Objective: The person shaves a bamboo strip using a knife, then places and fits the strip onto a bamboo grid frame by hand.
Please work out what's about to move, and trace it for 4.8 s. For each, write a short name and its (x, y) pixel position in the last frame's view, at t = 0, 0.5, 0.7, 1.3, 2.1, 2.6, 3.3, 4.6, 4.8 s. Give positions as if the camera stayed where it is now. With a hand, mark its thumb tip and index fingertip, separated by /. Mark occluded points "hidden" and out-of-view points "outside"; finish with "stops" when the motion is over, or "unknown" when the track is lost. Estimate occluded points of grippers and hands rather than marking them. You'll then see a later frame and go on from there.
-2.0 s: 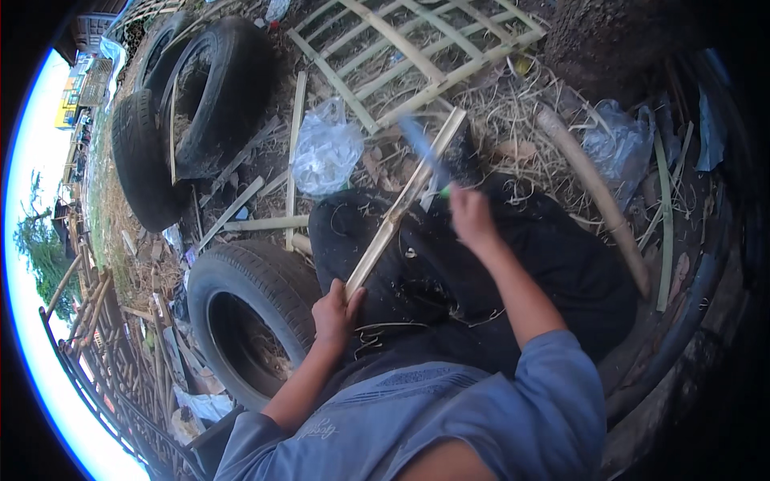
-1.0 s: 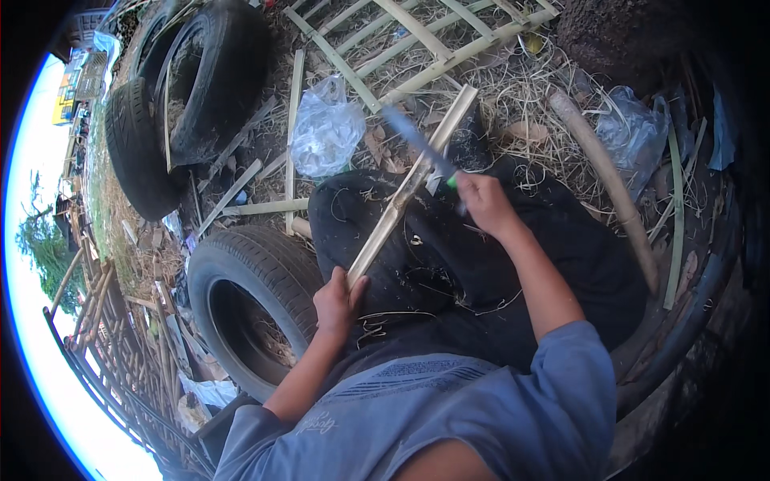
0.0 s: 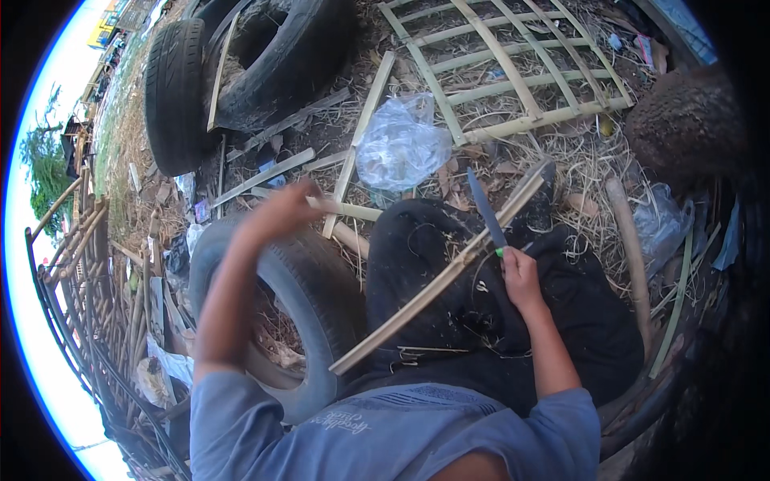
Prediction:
split bamboo strip: (455, 269) (455, 269) (455, 269) (455, 269) (455, 269) (455, 269) (465, 253) (453, 237) (453, 236)
knife with green handle: (492, 224) (509, 241) (512, 238) (511, 235) (517, 239) (497, 228) (504, 204) (470, 214) (469, 209)
black mobile phone: (267, 166) (263, 161) (266, 155) (267, 142) (268, 146) (263, 145) (274, 149) stops
left hand: (327, 207)/(309, 199) (280, 167)/(259, 173) (283, 169)/(255, 169) (283, 153)/(253, 147) (284, 153)/(252, 149) (269, 153)/(236, 147) (393, 322)/(383, 328) (403, 292)/(390, 324) (404, 290)/(392, 323)
right hand: (505, 246)/(504, 260) (515, 256)/(514, 272) (516, 254)/(514, 271) (518, 251)/(517, 272) (520, 256)/(519, 260) (505, 246)/(505, 256) (514, 231)/(508, 245) (488, 230)/(502, 229) (498, 217)/(510, 217)

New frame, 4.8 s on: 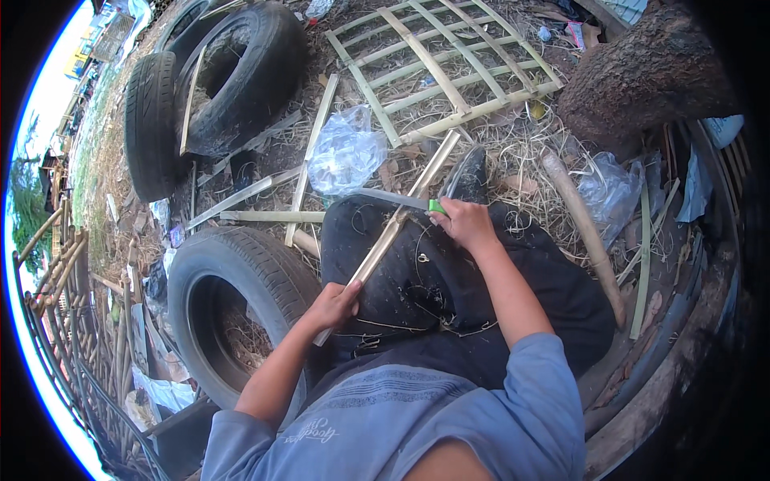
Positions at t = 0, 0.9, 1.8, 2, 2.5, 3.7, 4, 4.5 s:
split bamboo strip: (395, 224) (392, 226) (394, 226) (394, 231) (388, 247) (396, 218) (396, 223) (395, 215)
knife with green handle: (411, 202) (452, 160) (505, 147) (520, 189) (453, 231) (384, 223) (403, 207) (404, 207)
left hand: (358, 280)/(351, 313) (355, 279)/(349, 314) (356, 279)/(349, 312) (358, 280)/(348, 310) (348, 300)/(341, 317) (363, 291)/(360, 300) stops
right hand: (437, 205)/(451, 206) (476, 169)/(487, 175) (516, 166)/(522, 181) (515, 206)/(521, 212) (468, 256)/(464, 264) (407, 242)/(429, 242) (427, 224)/(445, 224) (422, 225)/(443, 225)

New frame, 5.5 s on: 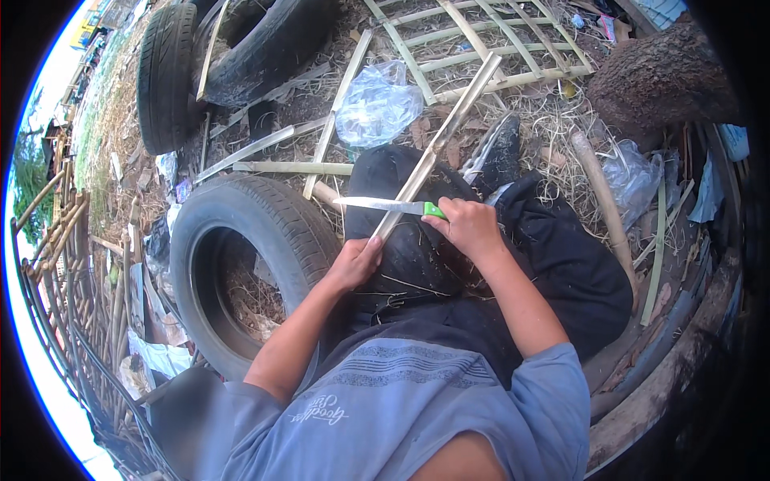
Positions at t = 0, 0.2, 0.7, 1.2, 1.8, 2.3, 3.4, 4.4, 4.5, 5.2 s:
split bamboo strip: (426, 162) (427, 161) (426, 157) (428, 153) (433, 160) (431, 157) (437, 178) (434, 181) stops
knife with green handle: (399, 207) (442, 166) (484, 196) (404, 189) (434, 156) (511, 195) (502, 125) (492, 133) (490, 142) (460, 152)
left hand: (376, 234)/(375, 262) (378, 234)/(375, 263) (377, 234)/(374, 263) (379, 236)/(377, 260) (386, 236)/(380, 254) (382, 238)/(379, 261) (380, 263)/(368, 270) stops
right hand: (427, 216)/(451, 213) (463, 184)/(483, 185) (498, 218)/(509, 228) (429, 207)/(451, 212) (452, 174)/(475, 178) (529, 221)/(541, 230) (521, 162)/(516, 164) (501, 163)/(498, 174) (500, 171)/(497, 180) (481, 177)/(479, 187)

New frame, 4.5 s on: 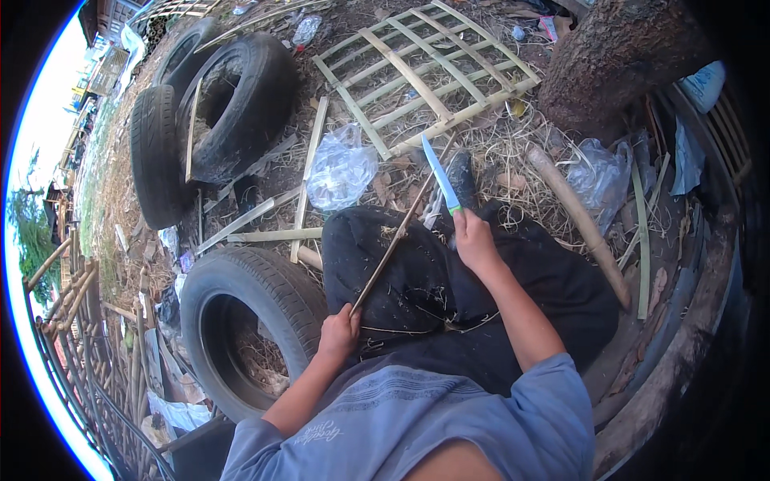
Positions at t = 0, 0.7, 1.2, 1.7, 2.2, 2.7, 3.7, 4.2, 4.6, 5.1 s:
knife with green handle: (444, 184) (418, 200) (436, 170) (415, 211) (442, 168) (434, 175) (426, 177) (409, 207) (418, 191) (439, 166)
right hand: (457, 210)/(458, 218) (440, 219)/(442, 228) (447, 198)/(450, 210) (426, 241)/(430, 251) (458, 194)/(461, 207) (451, 200)/(455, 212) (438, 202)/(439, 216) (429, 222)/(433, 232) (440, 209)/(443, 223) (449, 194)/(451, 205)

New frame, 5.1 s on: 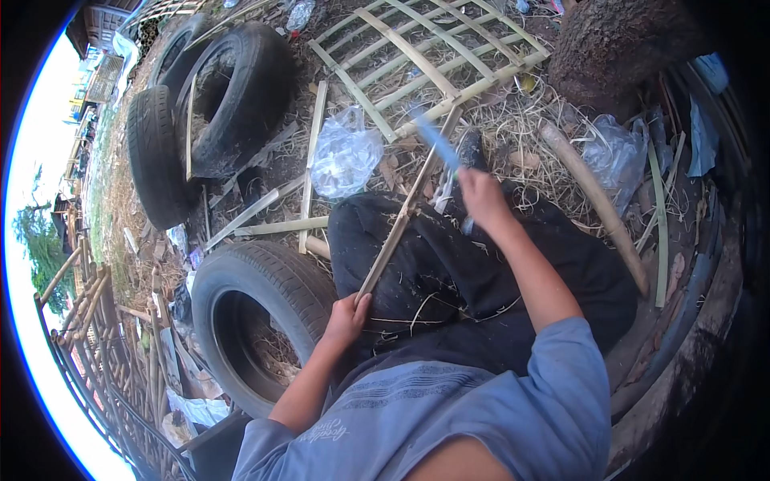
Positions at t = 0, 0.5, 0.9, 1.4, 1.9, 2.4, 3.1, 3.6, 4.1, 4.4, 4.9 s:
knife with green handle: (442, 147) (419, 178) (425, 166) (419, 184) (406, 208) (418, 188) (436, 147) (428, 170) (420, 195) (436, 162) (431, 175)
right hand: (454, 176)/(457, 188) (443, 192)/(449, 201) (451, 176)/(455, 190) (444, 196)/(449, 206) (433, 211)/(438, 219) (443, 195)/(447, 205) (447, 184)/(454, 197) (443, 197)/(446, 208) (446, 199)/(447, 210) (443, 202)/(444, 212) (445, 211)/(451, 219)

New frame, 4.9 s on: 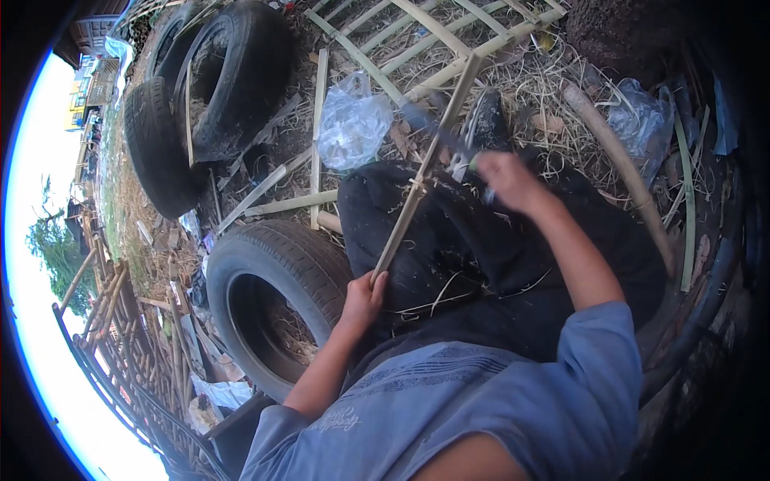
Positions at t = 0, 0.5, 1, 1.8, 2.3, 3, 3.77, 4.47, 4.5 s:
split bamboo strip: (419, 184) (412, 185) (413, 184) (420, 178) (418, 169) (359, 87) outside (508, 76) (505, 76)
knife with green handle: (450, 141) (450, 59) (448, 128) (554, 86) (500, 78) (635, 189) (614, 177) (497, 149) (473, 169)
left hand: (385, 272)/(382, 283) (381, 274)/(378, 287) (379, 270)/(375, 293) (383, 265)/(383, 292) (383, 259)/(386, 288) (387, 205)/(405, 228) (474, 122)/(475, 119) (410, 259)/(414, 260) (407, 256)/(411, 259)
right hand: (466, 179)/(473, 188) (476, 79)/(487, 99) (469, 149)/(477, 155) (550, 110)/(558, 116) (512, 104)/(521, 106) (624, 206)/(621, 211) (605, 202)/(611, 207) (558, 194)/(552, 187) (535, 215)/(534, 203)

